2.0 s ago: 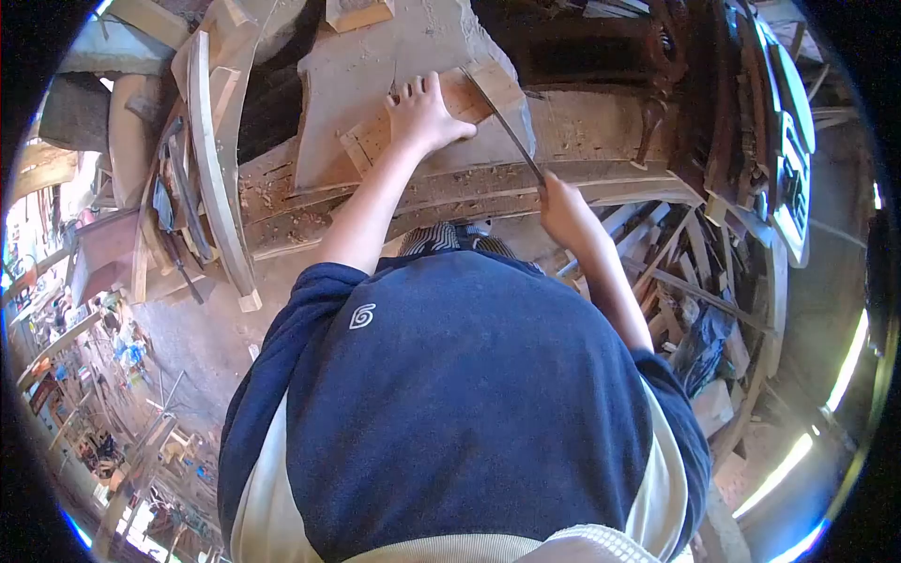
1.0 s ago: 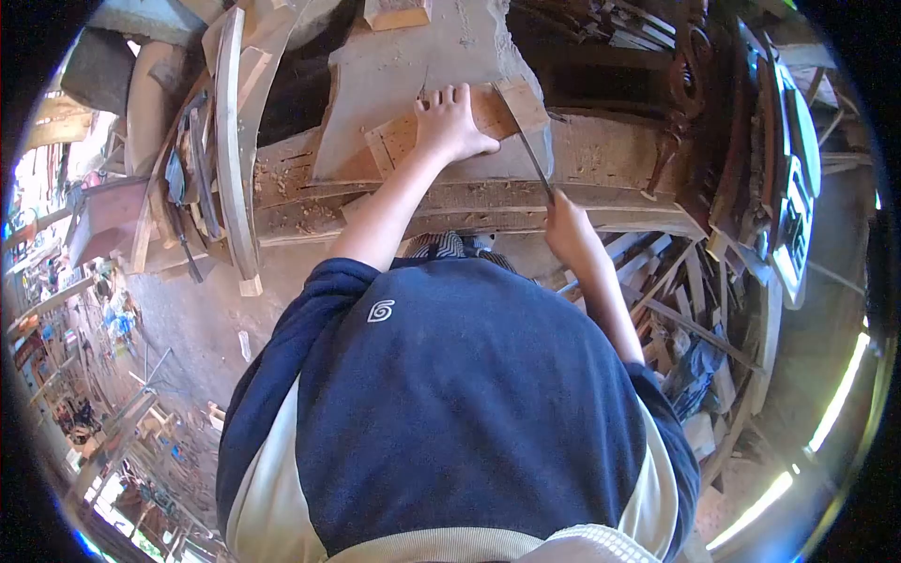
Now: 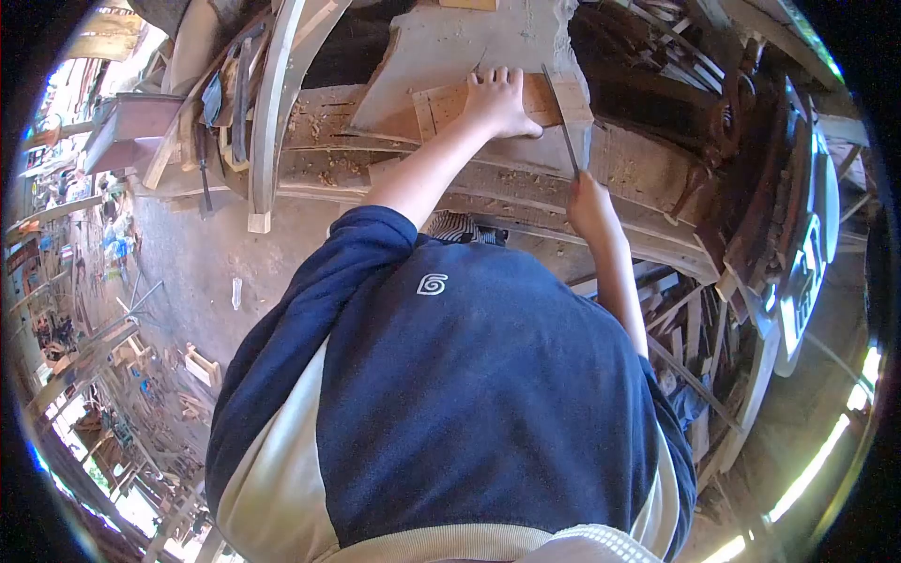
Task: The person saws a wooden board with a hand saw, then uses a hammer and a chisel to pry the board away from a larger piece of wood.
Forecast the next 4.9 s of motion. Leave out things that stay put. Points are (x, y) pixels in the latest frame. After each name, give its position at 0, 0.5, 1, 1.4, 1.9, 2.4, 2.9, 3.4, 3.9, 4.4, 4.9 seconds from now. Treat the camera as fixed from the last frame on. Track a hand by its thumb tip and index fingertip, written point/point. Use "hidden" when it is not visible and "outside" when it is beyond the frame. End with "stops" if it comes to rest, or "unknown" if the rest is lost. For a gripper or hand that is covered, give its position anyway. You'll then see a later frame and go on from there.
hand saw with narrow blade: (565, 129) (561, 113) (562, 118) (558, 106) (558, 109) (562, 118) (558, 103) (562, 111) (566, 125) (566, 129) (569, 133)
right hand: (575, 184)/(576, 180) (571, 166)/(569, 161) (570, 171)/(571, 171) (569, 162)/(570, 161) (571, 164)/(570, 166) (573, 173)/(572, 171) (567, 155)/(568, 153) (576, 167)/(573, 161) (576, 178)/(576, 177) (575, 182)/(575, 182) (578, 192)/(578, 186)

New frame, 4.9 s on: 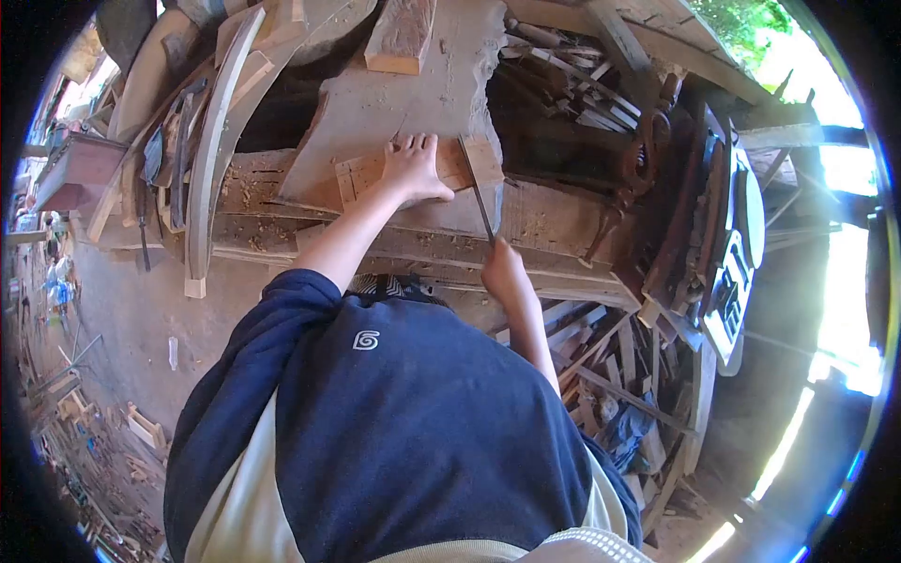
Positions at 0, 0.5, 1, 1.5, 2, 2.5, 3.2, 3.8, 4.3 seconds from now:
hand saw with narrow blade: (480, 197) (477, 201) (478, 200) (478, 202) (479, 205) (480, 202) (472, 176) stops
right hand: (489, 252)/(490, 247) (486, 257)/(486, 251) (487, 251)/(487, 247) (488, 255)/(489, 252) (488, 262)/(489, 257) (492, 261)/(491, 254) (479, 230)/(481, 225) stops

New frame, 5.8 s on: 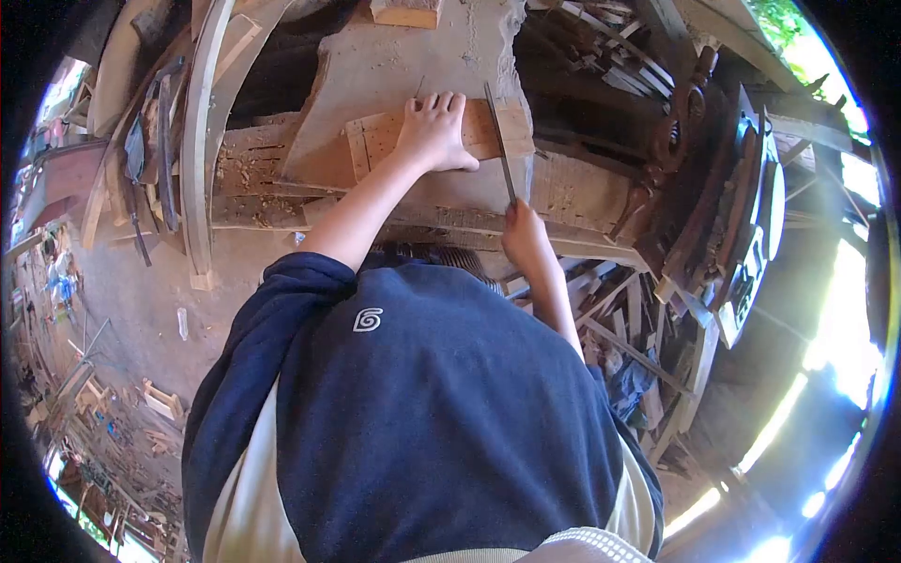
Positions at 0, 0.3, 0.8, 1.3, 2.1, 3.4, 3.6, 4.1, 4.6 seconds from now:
hand saw with narrow blade: (503, 153) (497, 131) (499, 129) (500, 128) (509, 174) (496, 120) (506, 157) (501, 142) (498, 127)
right hand: (510, 210)/(511, 207) (509, 195)/(508, 192) (509, 184)/(507, 181) (511, 180)/(511, 180) (519, 234)/(519, 226) (506, 181)/(506, 175) (514, 215)/(517, 213) (509, 196)/(510, 196) (506, 185)/(508, 180)

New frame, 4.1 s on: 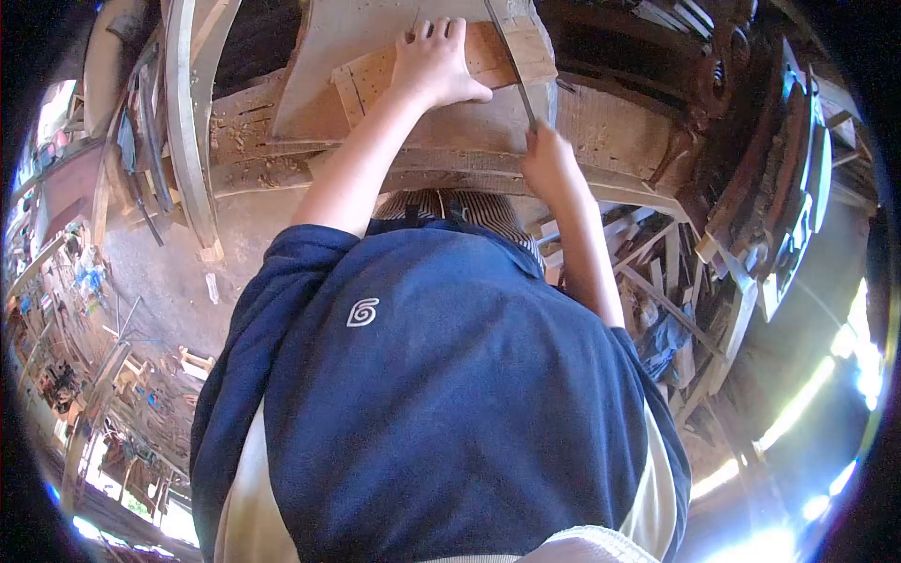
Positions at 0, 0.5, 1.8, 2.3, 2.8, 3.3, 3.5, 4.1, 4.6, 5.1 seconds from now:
hand saw with narrow blade: (515, 73) (509, 56) (527, 119) (524, 110) (521, 104) (519, 98) (512, 81) (504, 52) (529, 116) (535, 115)
short light wooden board: (442, 70) (442, 67) (437, 63) (438, 60) (440, 61) (438, 63) (439, 63) (440, 62) (461, 111) (461, 103)
left hand: (477, 89)/(457, 22) (477, 88)/(458, 22) (468, 85)/(453, 15) (464, 86)/(455, 16) (469, 85)/(456, 14) (473, 85)/(453, 13) (473, 86)/(453, 13) (477, 91)/(450, 13) (506, 146)/(479, 61) (500, 131)/(476, 51)
right hand: (528, 135)/(530, 135) (524, 122)/(527, 116) (545, 205)/(544, 196) (539, 187)/(538, 180) (531, 176)/(533, 165) (535, 177)/(534, 170) (525, 150)/(525, 145) (519, 122)/(518, 117) (541, 190)/(545, 183) (555, 190)/(553, 177)

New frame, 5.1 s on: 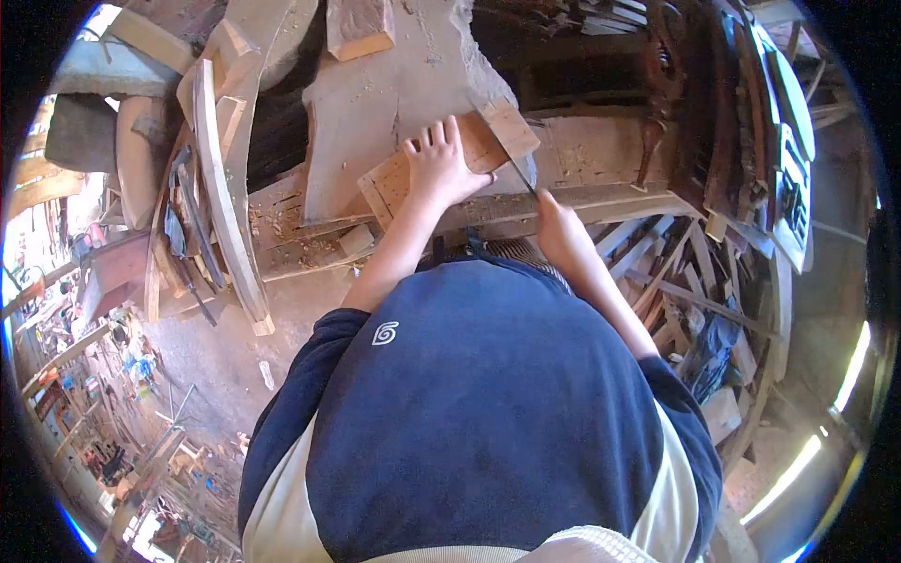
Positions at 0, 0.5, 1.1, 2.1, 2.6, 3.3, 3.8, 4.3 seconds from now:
hand saw with narrow blade: (508, 155) (506, 152) (497, 140) (494, 137) (494, 136) (522, 183) stops
left hand: (486, 177)/(447, 116) (485, 177)/(447, 116) (485, 196)/(466, 116) (484, 195)/(466, 116) (482, 195)/(464, 118) (481, 195)/(469, 118) stops
right hand: (543, 213)/(539, 203) (535, 201)/(533, 196) (527, 194)/(524, 186) (523, 185)/(524, 184) (526, 189)/(524, 185) (555, 246)/(552, 239) (557, 243)/(555, 235) (549, 241)/(548, 237)

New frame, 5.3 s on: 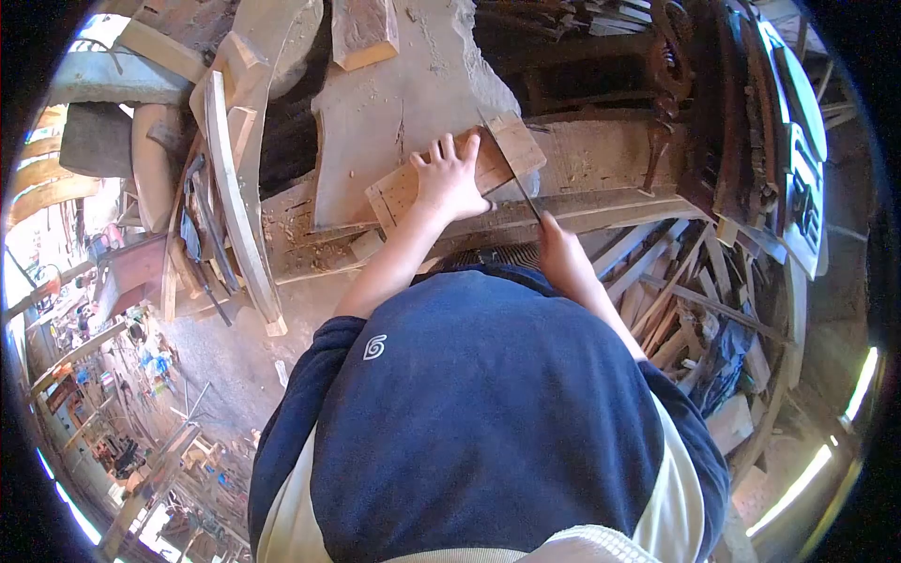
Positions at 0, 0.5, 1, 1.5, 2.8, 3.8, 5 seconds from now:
hand saw with narrow blade: (514, 176) (508, 161) (500, 148) (499, 146) (528, 185) (533, 186) (506, 153)
right hand: (543, 236)/(543, 227) (540, 216)/(542, 213) (530, 197)/(530, 193) (531, 204)/(528, 195) (563, 246)/(561, 236) (574, 247)/(576, 245) (538, 203)/(535, 195)

